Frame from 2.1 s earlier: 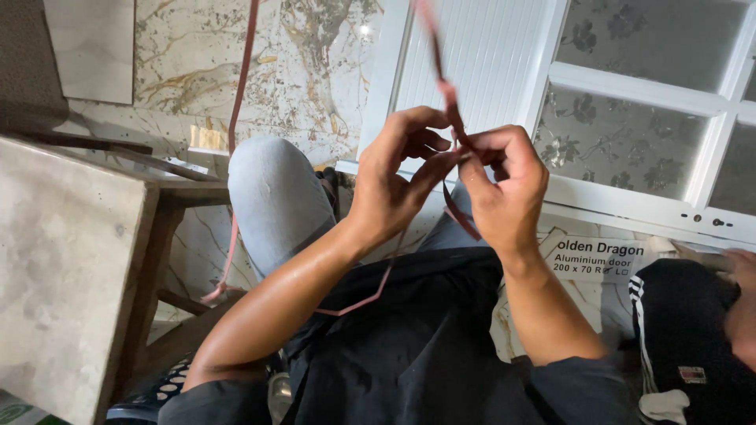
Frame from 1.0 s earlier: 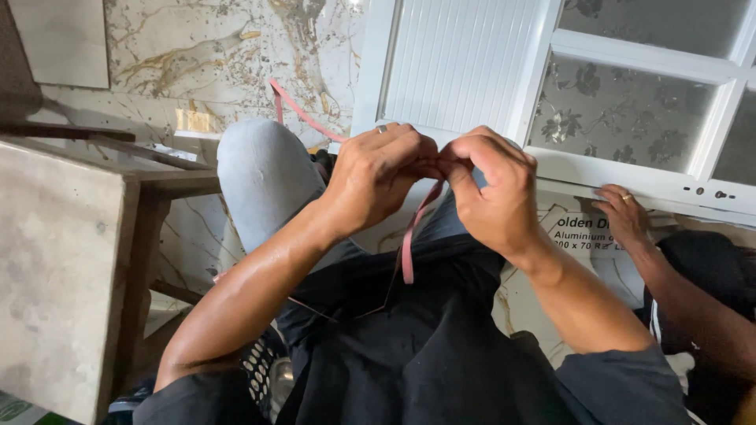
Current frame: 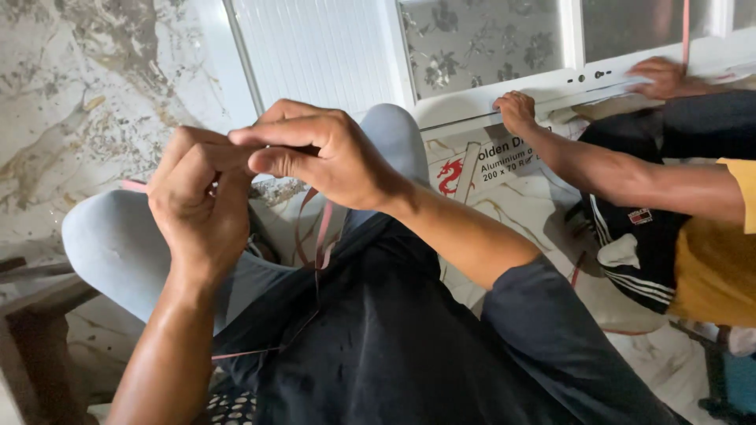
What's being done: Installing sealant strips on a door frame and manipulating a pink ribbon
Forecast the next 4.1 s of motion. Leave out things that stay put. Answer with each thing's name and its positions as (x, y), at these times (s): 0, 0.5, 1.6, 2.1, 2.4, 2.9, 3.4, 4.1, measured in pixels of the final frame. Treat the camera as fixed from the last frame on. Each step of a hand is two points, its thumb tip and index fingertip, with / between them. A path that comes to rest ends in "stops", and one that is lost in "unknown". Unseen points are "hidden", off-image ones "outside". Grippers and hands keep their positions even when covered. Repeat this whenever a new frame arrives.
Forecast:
pink plastic ribbon: (321, 224) (329, 240) (242, 94) (256, 108) (269, 105) (226, 117) (230, 134) (241, 104)
left hand: (247, 156)/(247, 157) (233, 139)/(248, 137) (261, 116)/(239, 72) (255, 129)/(252, 116) (269, 140)/(265, 123) (208, 112)/(215, 75) (149, 112)/(134, 116) (211, 109)/(218, 112)
right hand: (254, 162)/(233, 140) (259, 157)/(246, 136) (254, 119)/(269, 81) (267, 98)/(282, 80) (277, 99)/(291, 93) (236, 71)/(238, 60) (262, 141)/(248, 137) (269, 97)/(247, 89)

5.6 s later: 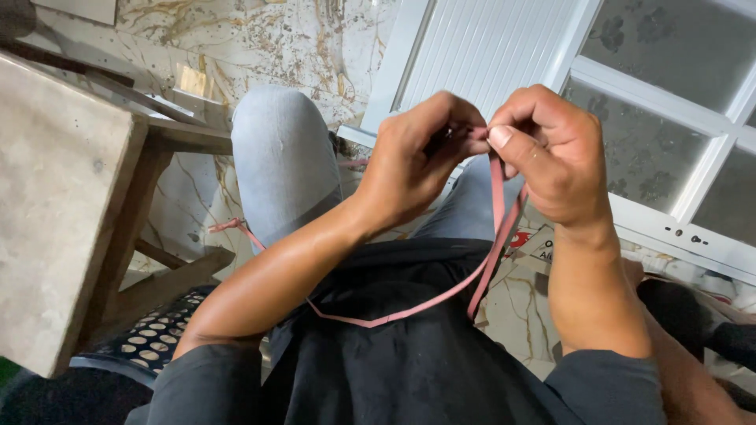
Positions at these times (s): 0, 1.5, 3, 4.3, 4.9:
pink plastic ribbon: (490, 139) (481, 128) (450, 199) (416, 185) (486, 223)
left hand: (481, 145)/(475, 135) (470, 116)/(475, 105) (405, 142)/(402, 134) (400, 173)/(398, 165) (445, 144)/(444, 143)
right hand: (501, 136)/(497, 139) (477, 117)/(477, 115) (439, 146)/(442, 154) (422, 170)/(417, 171) (458, 151)/(450, 145)

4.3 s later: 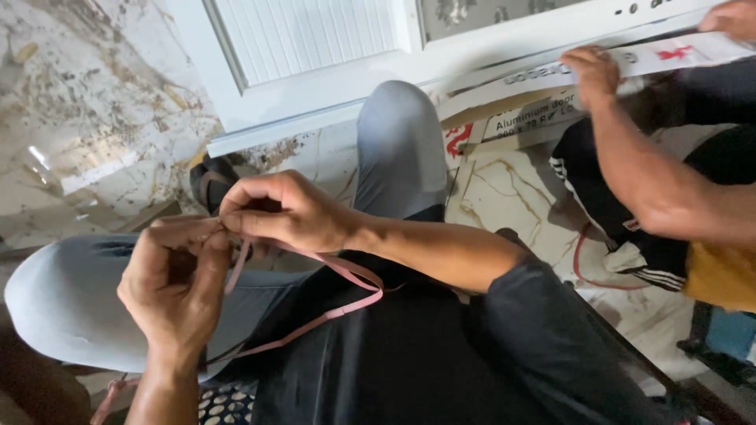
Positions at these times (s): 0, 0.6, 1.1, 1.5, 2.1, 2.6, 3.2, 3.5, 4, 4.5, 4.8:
pink plastic ribbon: (246, 242) (343, 238) (275, 187) (132, 125) hidden hidden hidden hidden hidden hidden hidden
left hand: (223, 237)/(209, 236) (228, 190)/(225, 192) (214, 191)/(211, 179) (123, 146)/(112, 133) unknown
right hand: (234, 229)/(231, 231) (258, 179)/(245, 177) (236, 161)/(233, 163) (139, 105)/(108, 69) unknown

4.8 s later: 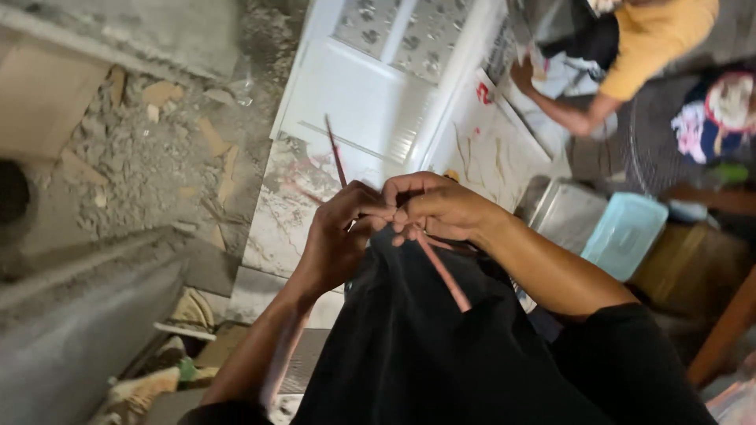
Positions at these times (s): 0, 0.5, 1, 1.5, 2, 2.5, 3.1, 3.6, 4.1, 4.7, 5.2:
pink plastic ribbon: (408, 227) (501, 220) (470, 178) (327, 152) (288, 153) (309, 146) (294, 138) (335, 81) (447, 228) outside outside
left hand: (390, 215)/(388, 216) (493, 214)/(500, 206) (466, 179)/(476, 170) (295, 127)/(287, 121) (274, 131)/(259, 114) (298, 120)/(288, 110) (285, 106)/(274, 91) (300, 99)/(286, 60) (432, 227)/(435, 218) outside outside
right hand: (397, 214)/(391, 209) (487, 209)/(486, 203) (463, 179)/(461, 171) (311, 123)/(316, 125) (275, 128)/(277, 126) (321, 142)/(334, 136) (303, 133)/(321, 125) (370, 84)/(367, 81) (483, 262)/(457, 262) outside outside

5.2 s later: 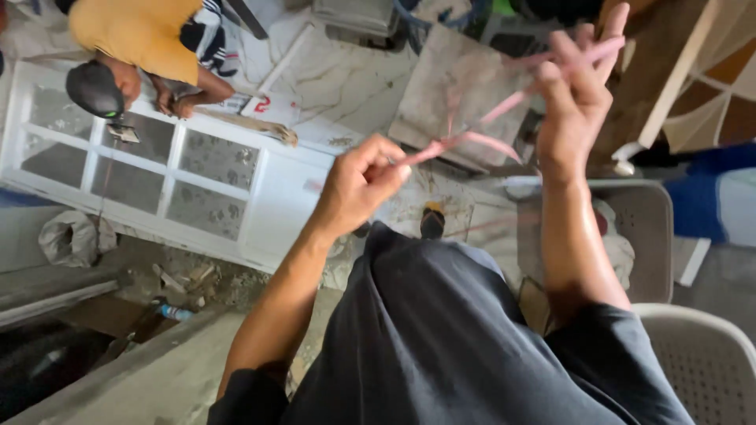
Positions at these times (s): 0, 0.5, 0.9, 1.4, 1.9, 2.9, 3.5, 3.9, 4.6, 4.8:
pink plastic ribbon: (439, 146) (416, 122) (433, 143) (400, 130) (397, 149) (367, 147) (376, 156) (382, 147) (397, 204) (396, 189)
left hand: (404, 175)/(401, 167) (403, 138)/(393, 138) (426, 153)/(422, 141) (371, 122)/(361, 113) (382, 152)/(379, 142) (356, 156)/(351, 150) (364, 169)/(366, 157) (377, 168)/(378, 157) (387, 205)/(392, 203) (376, 204)/(383, 204)
right hand: (543, 70)/(546, 38) (517, 125)/(505, 130) (452, 156)/(440, 133) (442, 172)/(441, 147) (438, 116)/(433, 124) (379, 166)/(377, 150) (378, 168)/(383, 161) (382, 156)/(399, 157) (394, 203)/(391, 197) (422, 162)/(407, 157)

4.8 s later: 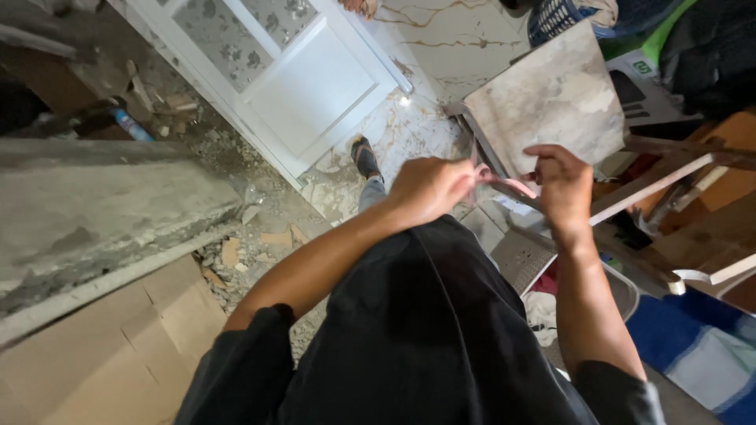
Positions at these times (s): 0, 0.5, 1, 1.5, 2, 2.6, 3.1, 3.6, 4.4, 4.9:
pink plastic ribbon: (490, 179) (478, 180) (480, 196) (516, 169) (510, 153) (473, 176) (480, 188) (360, 125) (357, 119) (392, 137)
left hand: (464, 181)/(468, 185) (448, 190)/(448, 189) (462, 201)/(464, 201) (481, 182)/(485, 179) (434, 143)/(442, 135) (460, 178)/(464, 175) (248, 188)/(255, 177) (243, 227)/(235, 237) (254, 244)/(251, 249) (268, 268)/(257, 277)
right hand: (534, 171)/(522, 156) (495, 175)/(501, 164) (494, 198)/(489, 194) (629, 159)/(614, 160) (689, 194)/(671, 186) (477, 181)/(482, 185) unknown

